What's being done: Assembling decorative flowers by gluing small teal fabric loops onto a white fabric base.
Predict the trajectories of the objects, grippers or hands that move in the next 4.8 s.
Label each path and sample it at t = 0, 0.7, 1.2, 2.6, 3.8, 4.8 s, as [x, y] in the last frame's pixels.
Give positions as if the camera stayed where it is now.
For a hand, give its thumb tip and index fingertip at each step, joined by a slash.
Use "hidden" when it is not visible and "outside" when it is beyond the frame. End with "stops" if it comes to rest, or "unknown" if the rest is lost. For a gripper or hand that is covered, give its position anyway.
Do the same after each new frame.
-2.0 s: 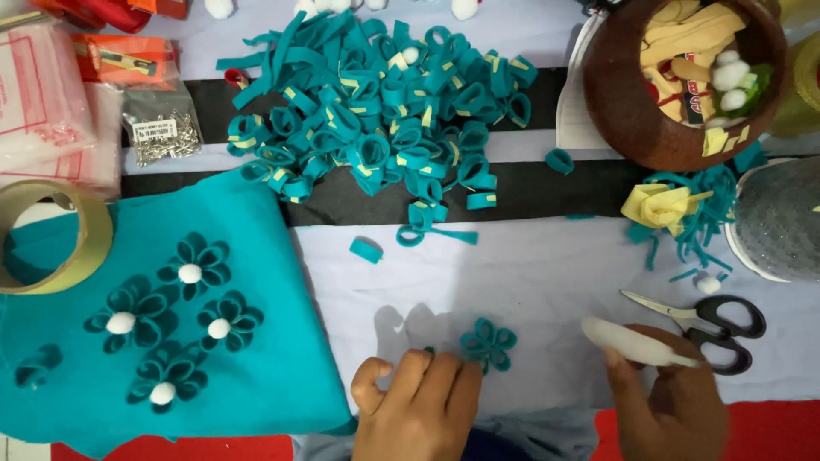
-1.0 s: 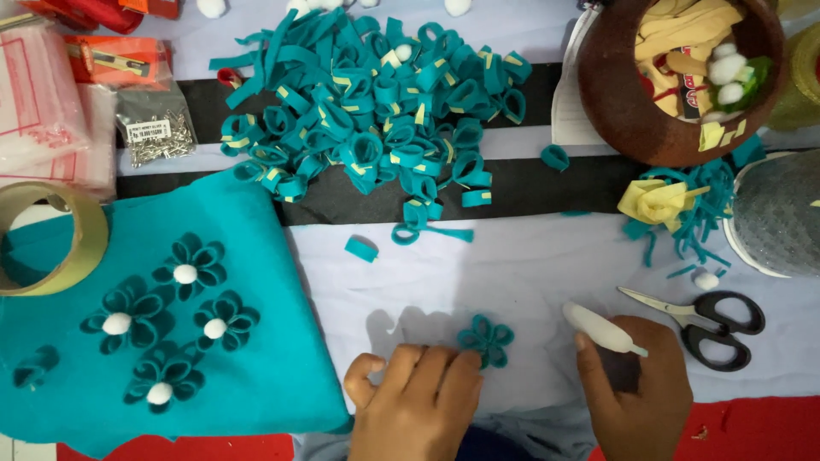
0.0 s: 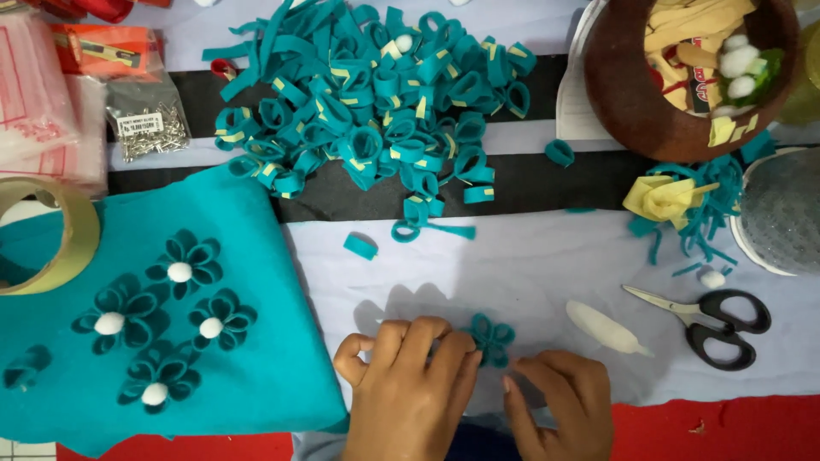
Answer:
teal felt loop flower without a pompom: [488, 339] [487, 344] [496, 348] [506, 375] [510, 387] [500, 389]
left hand: [472, 344]/[464, 350] [451, 341]/[453, 333] [464, 374]/[452, 352] [475, 364]/[485, 339] [497, 421]/[467, 369] [496, 418]/[467, 397]
right hand: [507, 376]/[514, 364] [501, 373]/[501, 369] [518, 375]/[520, 381] [530, 402]/[527, 412] [535, 410]/[535, 427] [520, 422]/[519, 427]

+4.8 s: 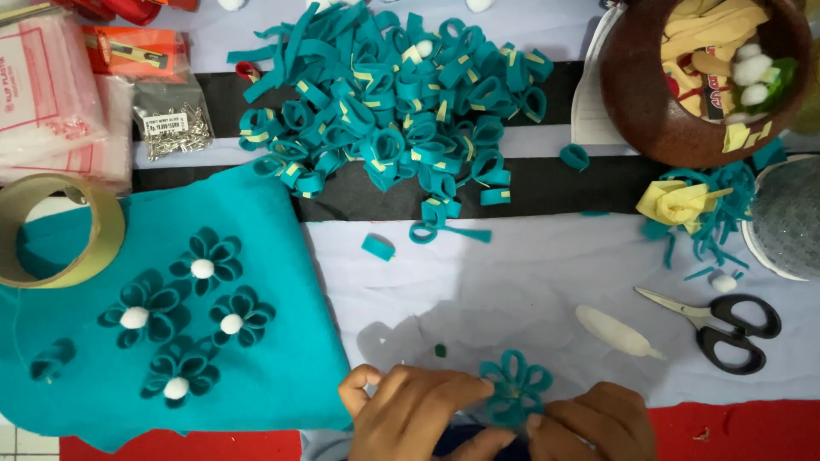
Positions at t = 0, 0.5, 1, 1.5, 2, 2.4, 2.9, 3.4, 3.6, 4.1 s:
teal felt loop flower without a pompom: [515, 387] [516, 389] [514, 412] [505, 411] [507, 409] [509, 407] [497, 397] [499, 385] stops
left hand: [513, 414]/[484, 393] [503, 416]/[481, 416] [482, 404]/[486, 395] [482, 402]/[475, 382] [480, 407]/[478, 394] [484, 420]/[477, 398] [474, 416]/[472, 392] [471, 404]/[471, 379] [470, 401]/[471, 377] [472, 397]/[474, 377]
right hand: [534, 420]/[532, 425] [528, 435]/[531, 427] [538, 427]/[536, 442] [538, 431]/[534, 442] [532, 424]/[529, 437] [534, 424]/[534, 438] [547, 447]/[565, 415] [514, 418]/[512, 376] [499, 415]/[486, 396] [496, 410]/[482, 398]

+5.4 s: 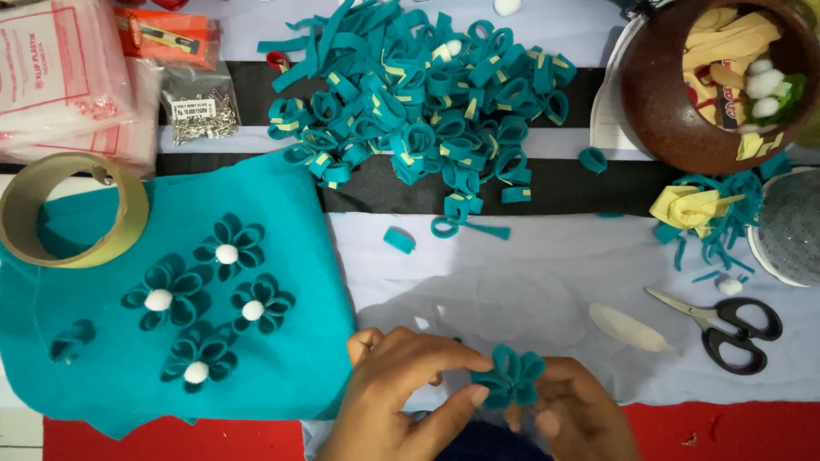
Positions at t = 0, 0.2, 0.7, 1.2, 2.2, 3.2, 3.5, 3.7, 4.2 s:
teal felt loop flower without a pompom: [509, 378] [511, 380] [522, 377] [520, 372] [522, 389] [507, 359] [507, 360] [504, 366] [504, 366]
left hand: [486, 391]/[490, 368] [489, 393]/[490, 365] [497, 406]/[491, 351] [503, 403]/[490, 356] [500, 384]/[478, 389] [487, 388]/[484, 352] [493, 392]/[481, 348] [505, 402]/[479, 347] [386, 347]/[382, 329]
right hand: [540, 404]/[517, 371] [527, 400]/[519, 384] [544, 395]/[527, 382] [542, 390]/[526, 374] [540, 427]/[529, 392] [523, 385]/[522, 369] [535, 384]/[540, 362] [557, 416]/[554, 388] [689, 342]/[671, 319]

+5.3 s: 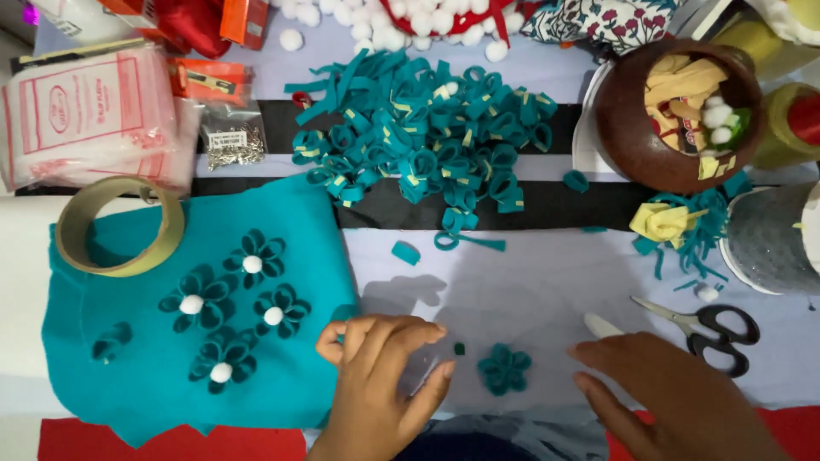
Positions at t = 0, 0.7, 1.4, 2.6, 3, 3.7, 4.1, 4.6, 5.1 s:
left hand: [449, 361]/[440, 336] [493, 392]/[482, 344] [497, 394]/[481, 352] [503, 387]/[480, 374] [462, 368]/[450, 351] [482, 382]/[470, 354] [434, 349]/[434, 345] unknown
right hand: [590, 391]/[571, 355] [724, 415]/[720, 379] [626, 394]/[625, 384] [612, 390]/[607, 381] [618, 386]/[612, 382] [616, 386]/[608, 378] [614, 388]/[617, 394] [767, 226]/[777, 215] outside

